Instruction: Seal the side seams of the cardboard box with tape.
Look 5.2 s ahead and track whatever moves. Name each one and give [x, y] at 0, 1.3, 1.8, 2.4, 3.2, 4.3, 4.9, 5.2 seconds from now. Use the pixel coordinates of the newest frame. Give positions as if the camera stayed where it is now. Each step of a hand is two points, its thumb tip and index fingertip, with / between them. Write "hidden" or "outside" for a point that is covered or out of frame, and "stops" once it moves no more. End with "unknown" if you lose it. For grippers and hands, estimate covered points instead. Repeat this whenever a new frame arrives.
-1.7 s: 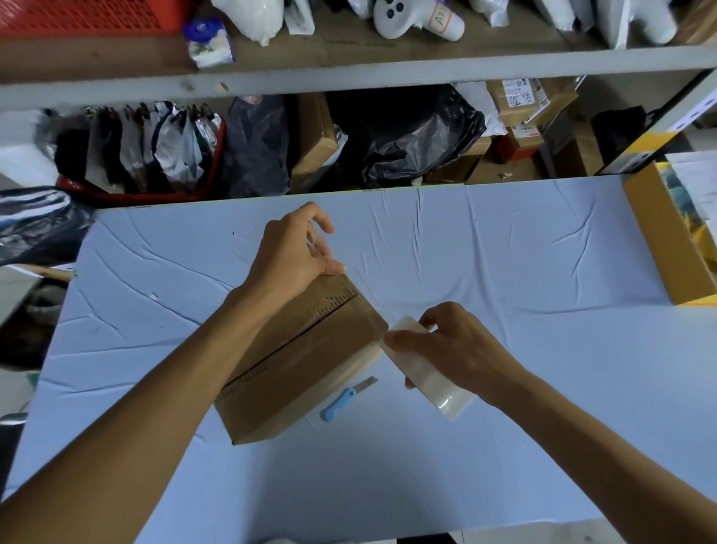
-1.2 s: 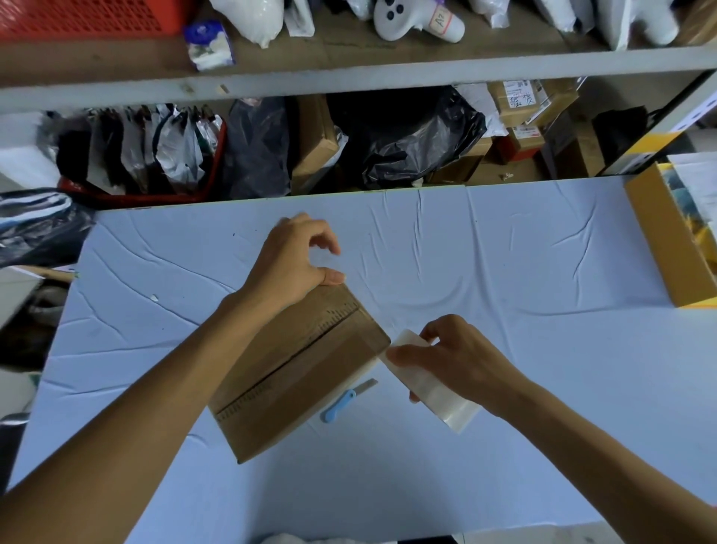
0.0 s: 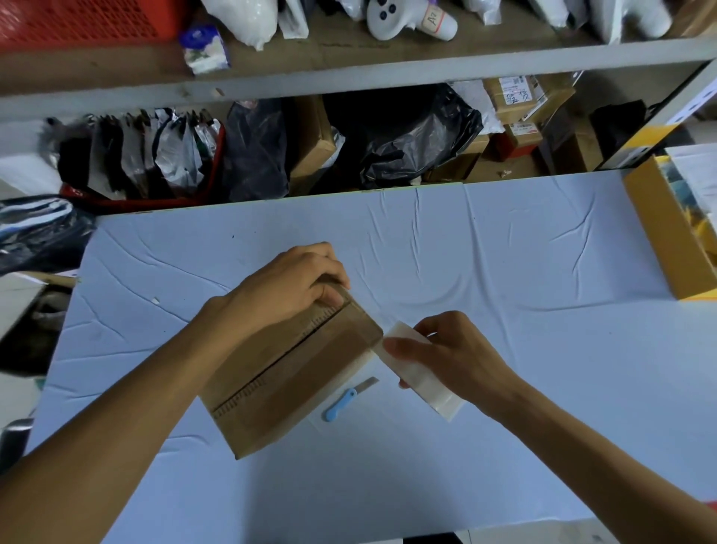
brown cardboard box: [291, 365] [288, 359] [292, 357] [291, 357] [289, 326] stops
roll of clear tape: [421, 372] [430, 376] [435, 375] [431, 373] [430, 364] [433, 382] stops
left hand: [341, 291]/[350, 285] [354, 305]/[381, 307] [354, 307]/[381, 315] [373, 341]/[382, 311] [367, 312]/[379, 287] [386, 385]/[388, 359] [350, 384]/[341, 380] [350, 391]/[340, 391]
right hand: [382, 336]/[401, 356] [392, 348]/[418, 372] [394, 347]/[420, 367] [400, 348]/[424, 364] [392, 332]/[420, 358] [412, 346]/[433, 372] [407, 352]/[430, 374] [409, 353]/[426, 373]

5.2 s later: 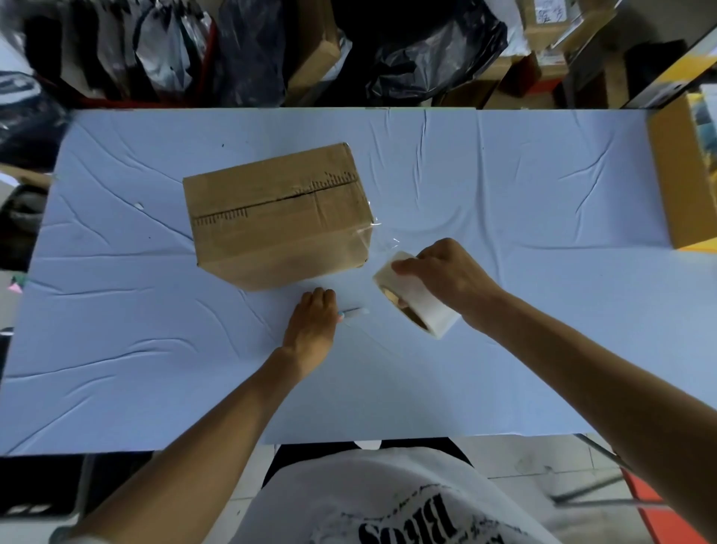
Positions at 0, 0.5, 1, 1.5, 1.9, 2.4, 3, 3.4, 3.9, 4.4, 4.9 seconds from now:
roll of clear tape: [418, 295] [423, 288] [422, 292] [431, 301] [435, 315] [433, 303] [432, 309] [435, 302] [435, 303] [434, 299] [442, 296]
small blue-handled knife: [339, 317] [350, 282] [367, 225] [379, 221] [382, 220] [383, 228] [382, 231] [374, 235] [374, 237] [373, 235] [393, 223]
left hand: [336, 309]/[327, 309] [339, 246]/[325, 265] [362, 210]/[356, 227] [369, 210]/[364, 230] [370, 210]/[367, 228] [385, 230]/[367, 238] [391, 233]/[371, 242] [381, 233]/[361, 246] [383, 240]/[363, 251] [380, 239]/[360, 250] [398, 220]/[381, 227]
right hand: [400, 261]/[415, 280] [396, 250]/[396, 247] [404, 258]/[395, 244] [390, 265]/[404, 255] [404, 270]/[404, 281] [409, 261]/[404, 269] [407, 258]/[402, 273] [414, 251]/[409, 267] [408, 251]/[405, 270] [405, 250]/[406, 265] [410, 244]/[410, 258]

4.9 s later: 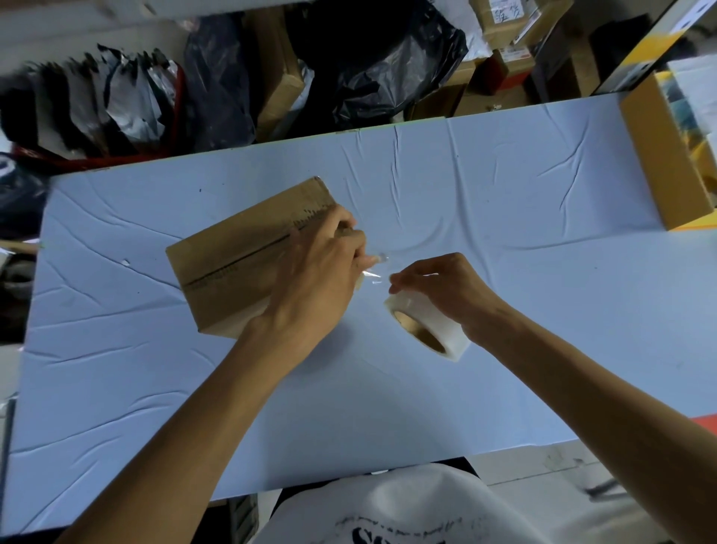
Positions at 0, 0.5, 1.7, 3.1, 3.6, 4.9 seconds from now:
roll of clear tape: [428, 323] [423, 322] [422, 331] [442, 323] [446, 328] [449, 329]
small blue-handled knife: [363, 262] [340, 263] [348, 271] [338, 260] [342, 260] [342, 266]
left hand: [372, 254]/[356, 263] [358, 260]/[347, 268] [347, 274]/[344, 288] [350, 264]/[341, 268] stops
right hand: [389, 274]/[390, 289] [385, 276]/[385, 289] [386, 277]/[386, 290] [418, 288]/[414, 284] [432, 299]/[420, 286] [448, 283]/[446, 285]

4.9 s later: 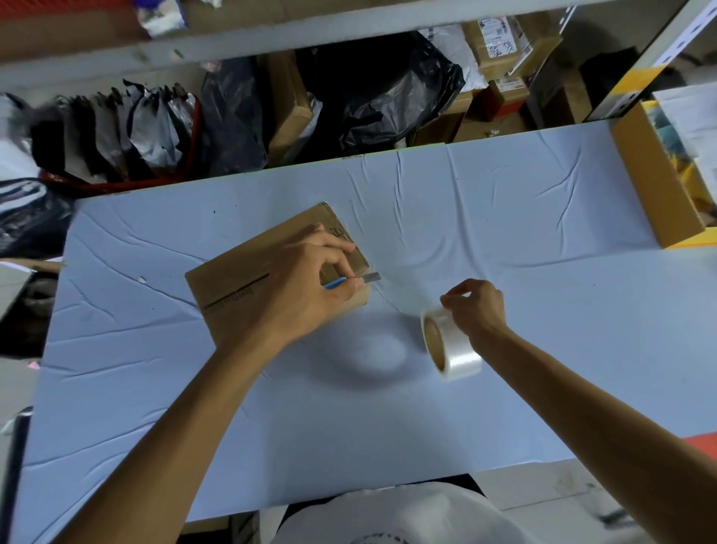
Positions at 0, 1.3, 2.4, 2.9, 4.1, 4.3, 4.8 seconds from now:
roll of clear tape: [451, 343] [437, 303] [428, 306] [430, 313] stops
small blue-handled knife: [350, 282] [338, 273] [365, 356] [374, 348] [361, 356] stops
left hand: [358, 284]/[351, 288] [346, 273]/[338, 277] [373, 355]/[367, 357] [380, 364]/[376, 330] [378, 266]/[370, 246] [376, 266]/[370, 246] [374, 270]/[367, 249]
right hand: [450, 298]/[448, 301] [448, 272]/[449, 269] [415, 322]/[418, 307] [382, 291]/[392, 278] [378, 276]/[385, 267] [374, 276]/[382, 272] [378, 266]/[381, 267]

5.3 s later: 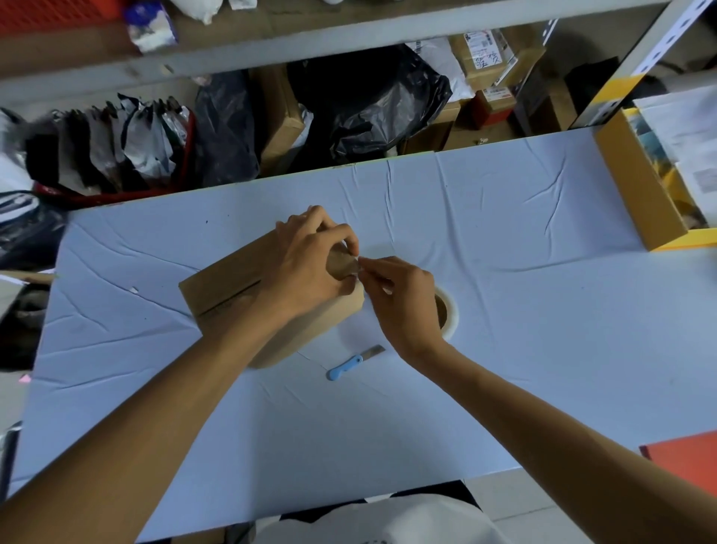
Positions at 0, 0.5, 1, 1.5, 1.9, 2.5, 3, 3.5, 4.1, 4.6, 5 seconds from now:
brown cardboard box: [272, 292] [272, 291] [270, 289] [271, 286] [272, 287] [289, 289] [291, 288] [286, 256] [274, 230] [294, 249] [295, 250]
left hand: [359, 275]/[353, 252] [364, 275]/[341, 237] [361, 280]/[336, 250] [362, 273]/[346, 257] [365, 275]/[350, 259] [243, 243]/[219, 216] [224, 271]/[187, 302] [206, 253]/[191, 251] [222, 288]/[185, 239] [229, 269]/[200, 247] [231, 270]/[210, 251]
right hand: [366, 269]/[357, 258] [370, 279]/[362, 252] [362, 272]/[348, 274] [361, 267]/[355, 255] [355, 269]/[355, 258] [359, 263]/[349, 255] [327, 224]/[331, 239] [310, 204]/[335, 208] [324, 253]/[344, 194] [332, 245]/[355, 210] [335, 249]/[352, 216]

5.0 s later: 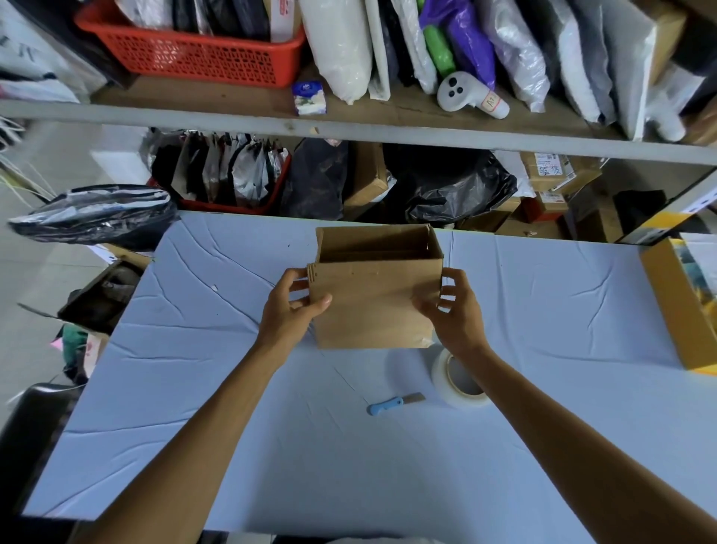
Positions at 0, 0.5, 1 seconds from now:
brown cardboard box: [375, 288] [382, 301] [383, 309]
left hand: [331, 292]/[315, 272] [338, 316]/[320, 301] [342, 321]/[320, 301]
right hand: [416, 296]/[434, 273] [415, 324]/[440, 297] [418, 334]/[438, 303]

